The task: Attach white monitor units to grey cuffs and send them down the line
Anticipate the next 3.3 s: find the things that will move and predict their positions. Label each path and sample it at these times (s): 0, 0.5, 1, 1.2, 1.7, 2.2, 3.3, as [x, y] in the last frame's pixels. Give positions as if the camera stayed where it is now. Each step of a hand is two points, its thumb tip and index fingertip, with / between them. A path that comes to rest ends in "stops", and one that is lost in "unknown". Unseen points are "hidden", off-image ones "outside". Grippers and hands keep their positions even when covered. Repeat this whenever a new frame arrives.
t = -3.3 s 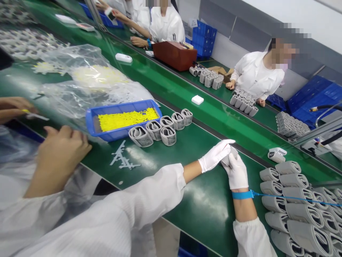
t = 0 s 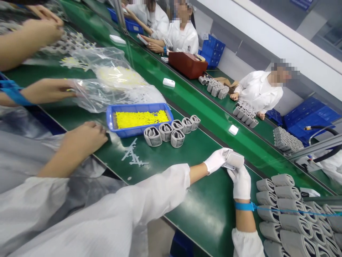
grey rolled cuff: [235, 160] [246, 165] [243, 159] [241, 147] [234, 131] stops
white monitor unit: [229, 165] [235, 153] [241, 143] [243, 140] outside stops
white monitor unit: [234, 130] [234, 130] [234, 130] [234, 130] [243, 136] [251, 141] [222, 162]
left hand: [235, 156]/[233, 151] [236, 179]/[241, 153] [238, 172]/[238, 148] [230, 152]/[231, 142] [227, 147]/[230, 144] [226, 147]/[230, 146] [201, 153]/[204, 140]
right hand: [236, 165]/[236, 157] [229, 171]/[233, 158] [241, 156]/[238, 150] [247, 144]/[246, 142] [243, 133]/[246, 132] [248, 142]/[251, 146] [221, 167]/[226, 163]

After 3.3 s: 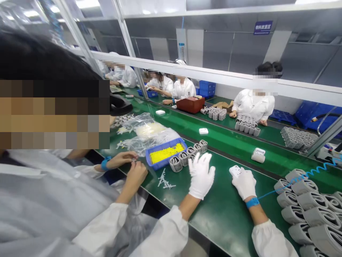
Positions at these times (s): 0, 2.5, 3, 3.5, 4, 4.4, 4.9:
white monitor unit: [235, 171] [237, 172] [237, 172] [242, 171] [246, 170] [242, 173] [241, 175]
left hand: [212, 167]/[212, 155] [235, 179]/[238, 164] [234, 176]/[238, 165] [248, 175]/[243, 164] [249, 175]/[245, 162] [240, 165]/[243, 161] [243, 168]/[244, 162]
right hand: [235, 176]/[240, 171] [247, 172]/[250, 167] [256, 169]/[253, 165] [256, 170]/[252, 168] [256, 172]/[250, 168] [252, 174]/[247, 169] [246, 174]/[246, 169]

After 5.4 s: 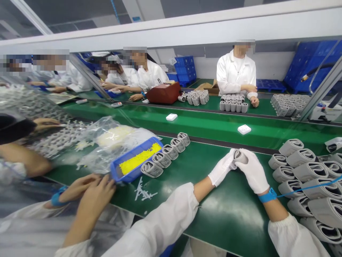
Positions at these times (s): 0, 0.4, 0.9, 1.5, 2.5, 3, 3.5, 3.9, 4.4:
grey rolled cuff: [240, 158] [234, 163] [232, 168] [231, 171] [235, 164] [230, 146] [229, 137] [239, 130] [298, 130]
white monitor unit: [233, 158] [227, 163] [232, 159] [232, 162] [232, 157] [226, 153] [230, 129] [251, 127] [299, 123]
left hand: [235, 155]/[237, 149] [220, 159]/[222, 155] [228, 155]/[230, 151] [233, 167]/[234, 163] [236, 163]/[239, 157] [229, 152]/[227, 139] [226, 147]/[220, 137] [225, 148]/[224, 140] [229, 150]/[230, 143]
right hand: [237, 162]/[238, 150] [234, 168]/[229, 155] [240, 156]/[236, 149] [234, 166]/[231, 159] [236, 154]/[236, 150] [232, 147]/[231, 143] [234, 131]/[233, 129] [241, 123]/[241, 120] [291, 136]/[300, 129]

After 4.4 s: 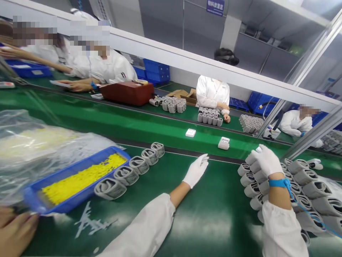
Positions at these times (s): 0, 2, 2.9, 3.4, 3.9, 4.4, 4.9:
grey rolled cuff: hidden [220, 161] [224, 156] [226, 156] [218, 162] [212, 166] [211, 168]
white monitor unit: [191, 133] [211, 137] [219, 140] [224, 144] [210, 153] [203, 164] [205, 166]
left hand: [207, 162]/[208, 155] [217, 143]/[215, 137] [219, 150]/[219, 146] [227, 147]/[225, 144] [207, 150]/[207, 144] [200, 158]/[206, 154] [203, 161]/[206, 158]
right hand: [253, 150]/[258, 145] [221, 156]/[224, 151] [230, 153]/[225, 151] [230, 154]/[227, 151] [220, 158]/[218, 153] [213, 164]/[210, 160] [210, 165]/[209, 162]

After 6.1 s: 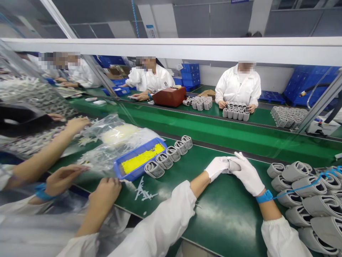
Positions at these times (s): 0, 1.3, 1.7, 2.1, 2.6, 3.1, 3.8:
grey rolled cuff: [234, 166] [235, 170] [235, 170] [234, 171] [230, 155] [236, 159] [236, 140]
white monitor unit: [227, 166] [236, 162] [235, 162] [235, 163] [233, 163] [235, 149] [238, 135]
left hand: [187, 163]/[202, 162] [114, 179]/[118, 191] [123, 182]/[131, 191] unknown
right hand: [234, 171]/[229, 159] [236, 165]/[233, 158] [237, 165]/[234, 158] [236, 166]/[233, 158] [238, 159]/[235, 154] [242, 158]/[240, 155] [240, 138]/[238, 133]

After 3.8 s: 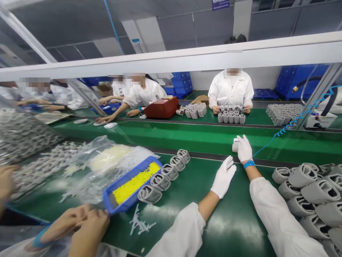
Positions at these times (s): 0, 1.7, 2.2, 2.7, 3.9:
grey rolled cuff: [236, 147] [263, 159] stops
white monitor unit: [237, 141] [263, 151] stops
grey rolled cuff: hidden hidden [265, 179] [258, 183] [248, 191]
bunch of grey rolled cuffs: hidden hidden [272, 194] [266, 196] [259, 202]
left hand: [235, 166]/[231, 156] [239, 167]/[238, 158] [248, 178]/[248, 166] [260, 215]/[256, 170] unknown

